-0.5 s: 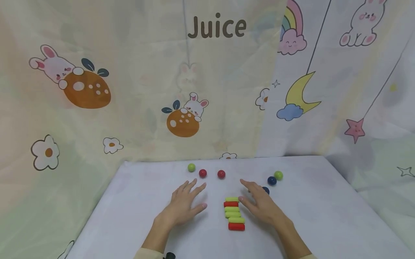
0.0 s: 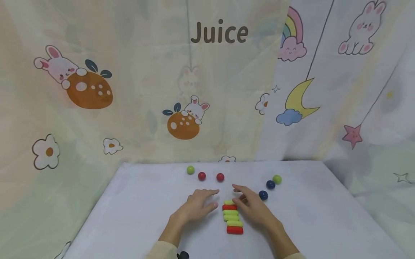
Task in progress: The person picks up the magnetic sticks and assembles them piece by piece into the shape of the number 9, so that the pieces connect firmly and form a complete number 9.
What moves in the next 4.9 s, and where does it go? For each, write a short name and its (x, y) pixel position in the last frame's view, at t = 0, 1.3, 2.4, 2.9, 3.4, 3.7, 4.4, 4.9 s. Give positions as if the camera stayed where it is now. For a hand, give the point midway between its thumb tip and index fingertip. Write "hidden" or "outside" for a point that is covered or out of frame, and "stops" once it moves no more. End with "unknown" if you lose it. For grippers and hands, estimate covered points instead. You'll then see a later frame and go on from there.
yellow-green magnetic stick: (230, 203) (226, 201) (222, 189) stops
dark blue magnetic ball: (263, 195) (263, 195) (263, 195) (263, 195) (263, 195) (263, 195) (251, 192) (237, 187)
left hand: (219, 200) (225, 203) (222, 190) stops
right hand: (234, 195) (230, 200) (227, 191) (230, 190) (255, 193) (260, 198) (250, 194) (236, 189)

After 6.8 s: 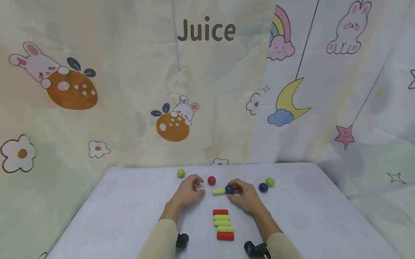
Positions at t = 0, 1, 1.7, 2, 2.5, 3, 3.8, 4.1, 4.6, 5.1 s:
red magnetic ball: (211, 181) (211, 181) (207, 182) (204, 183) (204, 186) (205, 190) stops
left hand: (205, 189) (212, 181) (211, 185) (208, 185) (208, 188) (208, 193) (209, 192) (209, 190) (205, 190) (211, 199)

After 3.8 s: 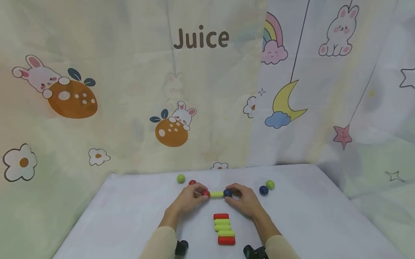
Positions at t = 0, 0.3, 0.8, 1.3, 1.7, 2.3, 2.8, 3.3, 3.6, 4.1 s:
left hand: (209, 196) (209, 194) (204, 193) (211, 202) (218, 206) (224, 211) (228, 213) (224, 217) (222, 216) (221, 213)

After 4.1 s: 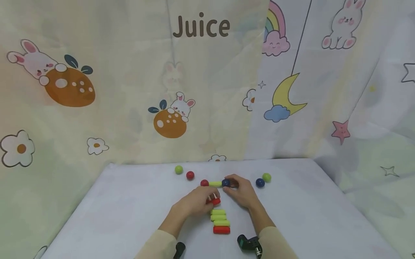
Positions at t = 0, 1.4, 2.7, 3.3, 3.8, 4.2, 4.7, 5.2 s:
red magnetic stick: (215, 201) (203, 191) stops
left hand: (217, 204) (204, 188) (204, 187) (204, 186) (189, 179) (192, 178) (192, 178) (190, 181)
right hand: (225, 185) (227, 185) (225, 183) (226, 182) (226, 182) (227, 181) (227, 178) (218, 179)

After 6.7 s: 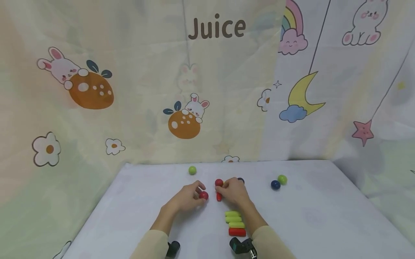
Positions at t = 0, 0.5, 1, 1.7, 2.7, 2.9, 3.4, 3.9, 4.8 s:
red magnetic ball: (204, 196) (209, 202) (213, 201) (216, 202) (216, 200) (218, 200) (217, 199) stops
left hand: (207, 197) (211, 200) (215, 198) (217, 201) (217, 198) (217, 198) (217, 195) (221, 189) (222, 191)
right hand: (220, 193) (219, 191) (219, 190) (227, 186) (237, 181) (237, 181) (237, 180) (237, 181) (240, 181)

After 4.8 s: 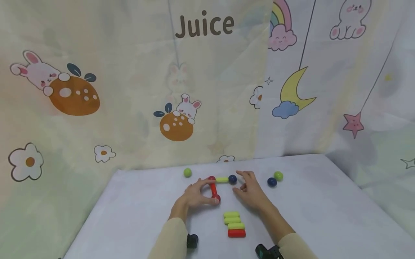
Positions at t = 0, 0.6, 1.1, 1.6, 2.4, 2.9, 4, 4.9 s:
yellow-green magnetic stick: (231, 214) (231, 214) (231, 214) (231, 215) (233, 205) (230, 199) stops
right hand: (236, 181) (231, 197) (228, 213) (230, 216) (233, 206) (230, 201) (231, 200) (234, 199)

